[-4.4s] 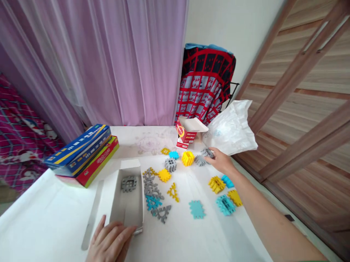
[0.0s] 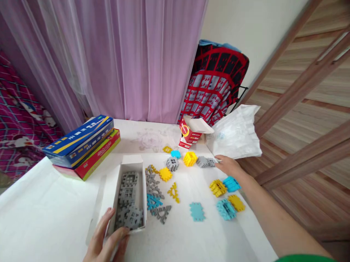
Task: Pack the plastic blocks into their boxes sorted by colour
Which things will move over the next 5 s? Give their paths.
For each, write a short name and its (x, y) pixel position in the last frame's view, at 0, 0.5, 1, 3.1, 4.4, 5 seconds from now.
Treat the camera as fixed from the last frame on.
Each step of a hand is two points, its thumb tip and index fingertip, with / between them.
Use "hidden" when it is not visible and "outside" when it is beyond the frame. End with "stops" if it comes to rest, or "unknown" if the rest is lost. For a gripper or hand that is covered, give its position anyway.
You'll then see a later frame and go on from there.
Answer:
stack of grey square blocks: (202, 161) (201, 159) (204, 156) (130, 178) stops
grey window block: (210, 162) hidden hidden (212, 159) (129, 215) (129, 215)
right hand: (215, 164)/(213, 158) (198, 162)/(204, 156) (201, 160)/(206, 153) (211, 162)/(213, 156) (181, 168)/(178, 161) (172, 164)/(176, 157)

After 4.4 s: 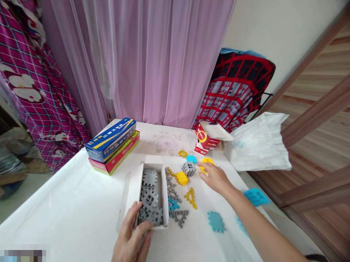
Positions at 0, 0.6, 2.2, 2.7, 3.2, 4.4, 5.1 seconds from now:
stack of grey window blocks: (189, 168) (188, 167) (152, 215) stops
grey square block: (220, 171) (220, 171) (220, 171) (220, 171) (226, 168) (149, 193) (149, 193)
right hand: (199, 173)/(195, 166) (189, 168)/(193, 162) (163, 206)/(158, 208) (218, 173)/(222, 165) (222, 170)/(226, 164) (199, 164)/(194, 161) (192, 173)/(187, 160)

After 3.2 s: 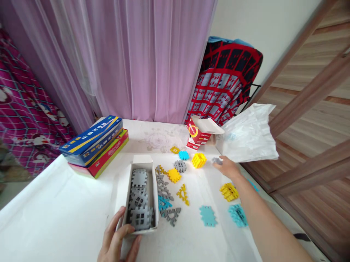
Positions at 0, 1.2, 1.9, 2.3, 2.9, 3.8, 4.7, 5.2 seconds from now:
white open cardboard box: (141, 196) (139, 198) (141, 197) (141, 198) (141, 198) (141, 198) (139, 201) (136, 202)
grey square block: (217, 162) (134, 197) (134, 197) (134, 197) (134, 197) hidden hidden hidden
stack of grey window blocks: (180, 165) (180, 165) (181, 163) (143, 170) (139, 180) (138, 177) stops
grey window block: hidden hidden (176, 169) (176, 169) (176, 169) (179, 168) (143, 203) (136, 204)
right hand: (213, 164)/(217, 158) (190, 160)/(185, 157) (184, 169)/(178, 157) (145, 177)/(140, 161) (138, 192)/(136, 172) (184, 173)/(176, 163) (143, 216)/(140, 197) (143, 221)/(142, 201)

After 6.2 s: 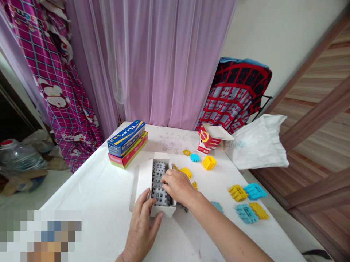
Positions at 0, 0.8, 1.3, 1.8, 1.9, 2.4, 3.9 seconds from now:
white open cardboard box: (162, 185) (163, 184) (161, 183) (147, 187) stops
left hand: (156, 212)/(155, 202) (154, 212)/(153, 199) (134, 213)/(133, 207) (121, 214)/(117, 207) (120, 216)/(117, 209) (109, 192)/(107, 188) (113, 188)/(109, 185)
right hand: (163, 185)/(163, 185) (177, 176)/(175, 179) (176, 188)/(168, 184) (172, 226)/(165, 230) (184, 216)/(178, 215) (193, 212)/(190, 211) (177, 158)/(174, 160)

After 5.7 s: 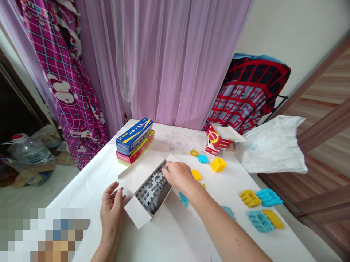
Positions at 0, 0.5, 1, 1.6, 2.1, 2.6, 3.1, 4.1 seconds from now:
grey triangle block: hidden (181, 180) (180, 179) (160, 183) (160, 179) hidden hidden hidden
grey triangle block: hidden hidden hidden hidden (188, 191) (189, 190) (179, 165) (164, 172)
right hand: (164, 170)/(166, 171) (192, 186)/(189, 183) (184, 184)/(185, 184) (166, 181)/(164, 180) (182, 170)/(179, 172) (193, 195)/(187, 189) (187, 171)/(182, 166) (189, 176)/(182, 177)

